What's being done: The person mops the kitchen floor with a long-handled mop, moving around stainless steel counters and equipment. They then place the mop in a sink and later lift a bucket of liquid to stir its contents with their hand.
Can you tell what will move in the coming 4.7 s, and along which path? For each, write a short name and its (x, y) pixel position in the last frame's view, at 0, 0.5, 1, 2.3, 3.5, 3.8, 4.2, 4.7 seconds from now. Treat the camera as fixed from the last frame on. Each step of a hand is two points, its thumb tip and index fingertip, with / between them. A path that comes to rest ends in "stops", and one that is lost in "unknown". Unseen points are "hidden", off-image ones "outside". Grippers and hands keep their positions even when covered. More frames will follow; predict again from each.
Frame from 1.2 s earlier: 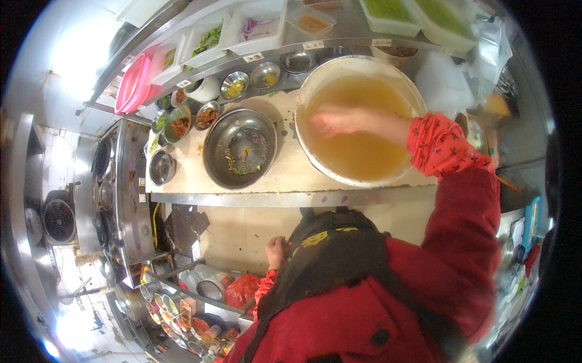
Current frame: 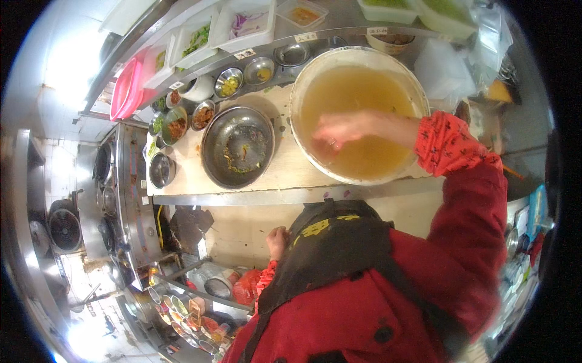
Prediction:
small dark food scrap: hidden hidden hidden hidden (350, 142) (336, 155) hidden hidden
left hand: (281, 228)/(285, 229) (281, 232)/(285, 233) (277, 240)/(281, 240) (276, 235)/(280, 236) (335, 154)/(331, 143) (331, 159)/(330, 153) (289, 155)/(285, 152) (214, 177)/(213, 170)
right hand: (315, 141)/(317, 151) (332, 154)/(334, 163) (336, 122)/(338, 132) (356, 172)/(358, 179) (357, 141)/(338, 126) (356, 149)/(336, 126) (359, 135)/(340, 114) (396, 95)/(389, 84)

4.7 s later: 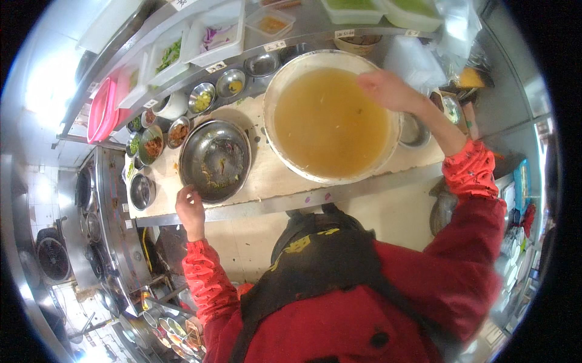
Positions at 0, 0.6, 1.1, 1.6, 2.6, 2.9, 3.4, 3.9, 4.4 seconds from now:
small dark food scrap: (359, 113) (351, 123) (305, 130) hidden hidden hidden hidden hidden hidden
left hand: (194, 193)/(192, 186) (219, 212)/(218, 209) (283, 157)/(277, 142) (257, 159)/(252, 152) (246, 205)/(250, 204) (244, 193)/(249, 190) (203, 203)/(201, 199) (171, 214)/(173, 211) (98, 158)/(101, 159)
right hand: (366, 93)/(359, 84) (354, 123)/(355, 125) (311, 80)/(292, 113) (309, 88)/(287, 107) (335, 104)/(335, 102) (268, 118)/(256, 112) (199, 171)/(193, 162) (195, 153)/(193, 143) (163, 130)/(164, 124)

